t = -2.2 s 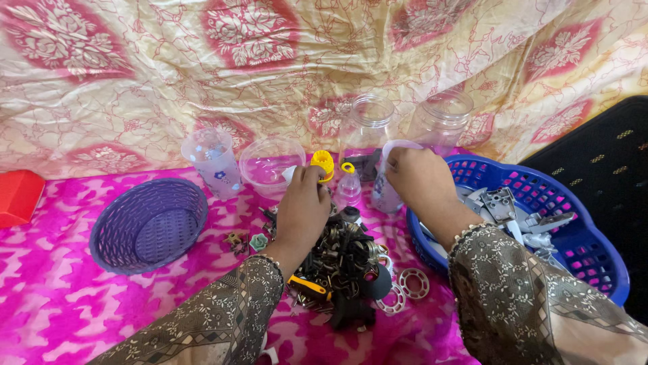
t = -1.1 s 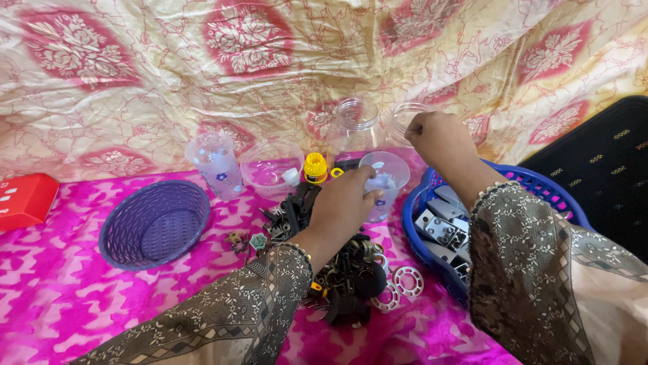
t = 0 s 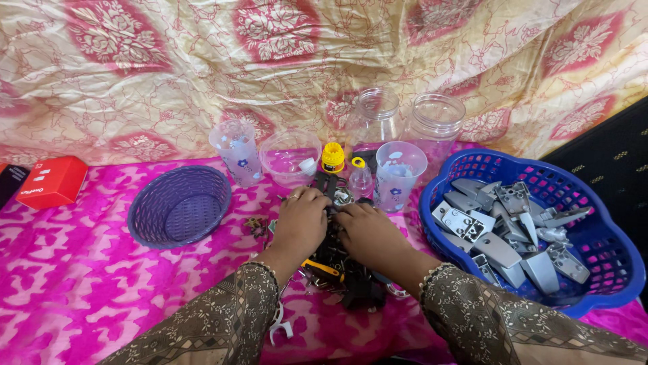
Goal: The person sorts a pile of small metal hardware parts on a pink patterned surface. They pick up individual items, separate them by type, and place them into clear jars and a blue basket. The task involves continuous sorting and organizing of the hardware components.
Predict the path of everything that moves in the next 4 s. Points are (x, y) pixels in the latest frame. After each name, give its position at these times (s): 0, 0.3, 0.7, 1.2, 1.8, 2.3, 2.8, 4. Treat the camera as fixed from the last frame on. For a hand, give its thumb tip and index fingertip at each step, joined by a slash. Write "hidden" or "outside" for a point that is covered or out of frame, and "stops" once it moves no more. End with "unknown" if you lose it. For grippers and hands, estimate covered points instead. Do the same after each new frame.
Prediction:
long black hardware bar: hidden hidden hidden hidden (321, 221) (325, 203) (332, 203) (378, 151)
left hand: (322, 214)/(327, 203) (326, 209)/(332, 194) (332, 215)/(336, 198) (326, 209)/(321, 203) (324, 206)/(316, 206) (310, 205)/(316, 195) (317, 200)/(323, 192) (324, 207)/(324, 187)
right hand: (342, 235)/(336, 216) (346, 229)/(342, 210) (349, 243)/(341, 219) (346, 241)/(341, 221) (346, 243)/(341, 220) (345, 213)/(347, 204) (349, 194)/(344, 179) (404, 91)/(385, 81)

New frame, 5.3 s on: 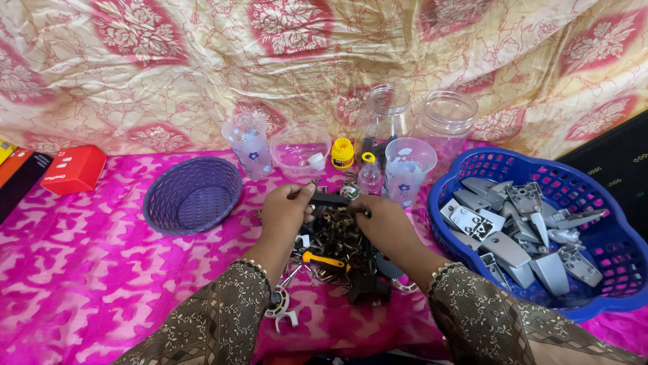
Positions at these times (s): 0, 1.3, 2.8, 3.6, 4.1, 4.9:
long black hardware bar: (329, 201) (403, 81) hidden hidden hidden hidden
black hardware latch bar: hidden hidden (321, 207) (337, 193) (348, 186) (397, 104)
left hand: (311, 186)/(310, 192) (305, 198)/(305, 197) (319, 225)/(312, 211) (331, 192)/(329, 188) (330, 194)/(331, 193) (313, 197)/(315, 195)
right hand: (358, 215)/(351, 206) (409, 72)/(425, 59) (354, 207)/(346, 204) (345, 210)/(349, 187) (359, 181)/(356, 162) (410, 91)/(408, 79)

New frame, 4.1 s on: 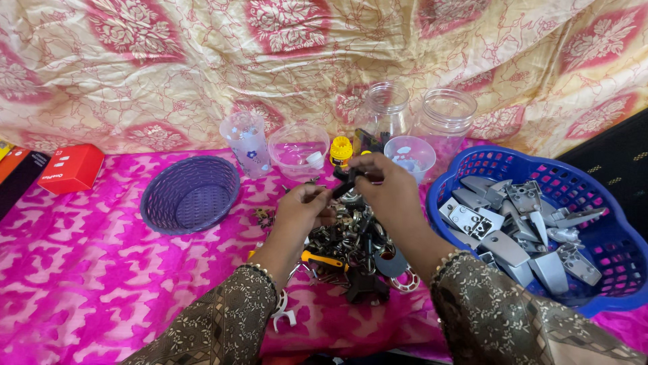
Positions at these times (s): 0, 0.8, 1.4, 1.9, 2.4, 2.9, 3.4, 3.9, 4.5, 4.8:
black hardware latch bar: (345, 185) (394, 102) (384, 115) (384, 112) (382, 144) hidden hidden hidden hidden hidden
small black hardware piece: hidden hidden hidden hidden hidden hidden hidden (323, 214) (340, 212) (341, 204)
left hand: (327, 193)/(328, 192) (311, 196)/(312, 194) (314, 200)/(317, 195) (308, 200)/(311, 196) (312, 203)/(315, 199) (342, 241)/(338, 225) (341, 249)/(334, 215) (330, 220)/(325, 209) (330, 205)/(336, 204) (329, 194)/(338, 197)
right hand: (356, 179)/(353, 161) (406, 88)/(404, 77) (413, 109)/(389, 100) (401, 92)/(395, 92) (395, 94)/(387, 93) (368, 180)/(362, 176) (366, 234)/(360, 223) (364, 243)/(355, 228) (353, 221)/(349, 203) (355, 205)/(350, 198)

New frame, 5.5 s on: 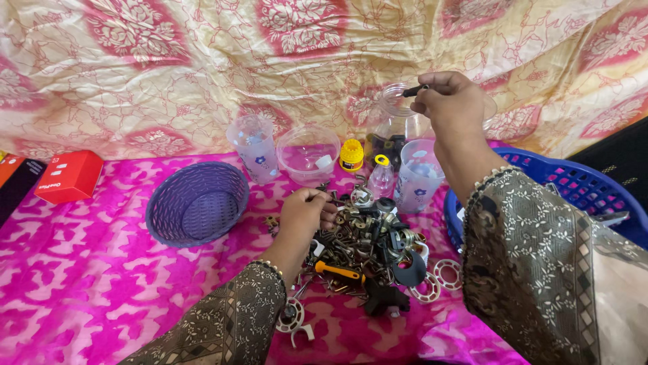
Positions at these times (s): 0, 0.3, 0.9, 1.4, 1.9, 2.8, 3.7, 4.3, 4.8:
small black hardware clip: hidden hidden hidden hidden (324, 196) (347, 211) (397, 95) hidden hidden
left hand: (323, 197)/(329, 198) (308, 197)/(313, 197) (293, 218)/(302, 193) (306, 225)/(308, 211) (335, 211)/(327, 186) (341, 209)/(341, 206) (321, 194)/(326, 196) (317, 198)/(323, 190) (325, 214)/(333, 204)
right hand: (423, 93)/(423, 80) (419, 98)/(416, 87) (367, 175)/(356, 173) (361, 219)/(350, 215) (366, 221)/(355, 214) (354, 211)/(351, 208) (409, 95)/(409, 86) (409, 108)/(402, 101) (369, 188)/(355, 188)

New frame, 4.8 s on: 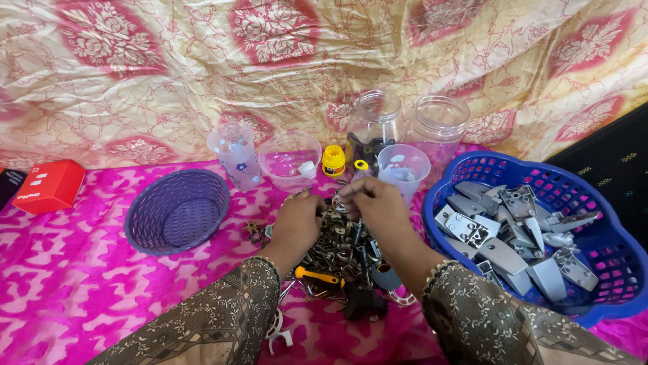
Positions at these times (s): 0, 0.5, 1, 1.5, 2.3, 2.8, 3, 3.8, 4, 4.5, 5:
small dark hardware piece: hidden (315, 210) (333, 214) (372, 169) hidden hidden hidden hidden hidden hidden hidden
tiny dark hardware piece: hidden hidden hidden hidden hidden hidden hidden hidden (340, 219) (344, 225) (354, 223)
left hand: (313, 220)/(321, 209) (310, 204)/(316, 200) (330, 217)/(329, 211) (326, 207)/(330, 210) (318, 211)/(323, 202) (324, 226)/(331, 210) (325, 225)/(332, 210) (332, 223)/(331, 214) (341, 219)/(333, 218) (344, 223)/(345, 221) (332, 214)/(334, 216)
right hand: (355, 193)/(341, 193) (354, 217)/(341, 216) (342, 224)/(337, 212) (357, 177)/(354, 166) (371, 148)/(366, 147) (358, 221)/(353, 216) (356, 232)/(349, 226) (357, 254)/(350, 236) (357, 255)/(352, 231) (352, 243)/(349, 216) (352, 226)/(357, 218)

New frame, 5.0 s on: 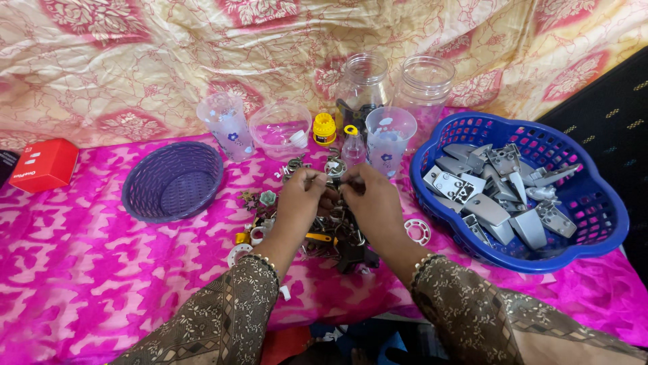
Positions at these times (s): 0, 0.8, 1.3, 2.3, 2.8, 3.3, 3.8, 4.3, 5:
small black hardware bracket: hidden hidden hidden (333, 196) (337, 184) (336, 184) (335, 170) (380, 59) hidden
left hand: (324, 177)/(326, 180) (295, 178)/(299, 175) (318, 192)/(319, 183) (335, 210)/(333, 193) (332, 191)/(323, 177) (325, 177)/(320, 171) (312, 168)/(320, 174) (300, 170)/(308, 170) (331, 185)/(345, 172)
right hand: (343, 187)/(348, 178) (382, 61)/(376, 58) (356, 124)/(344, 123) (364, 200)/(356, 189) (351, 198)/(344, 186) (346, 195)/(342, 184) (348, 165)/(345, 159) (385, 65)/(389, 48) (348, 176)/(340, 162)

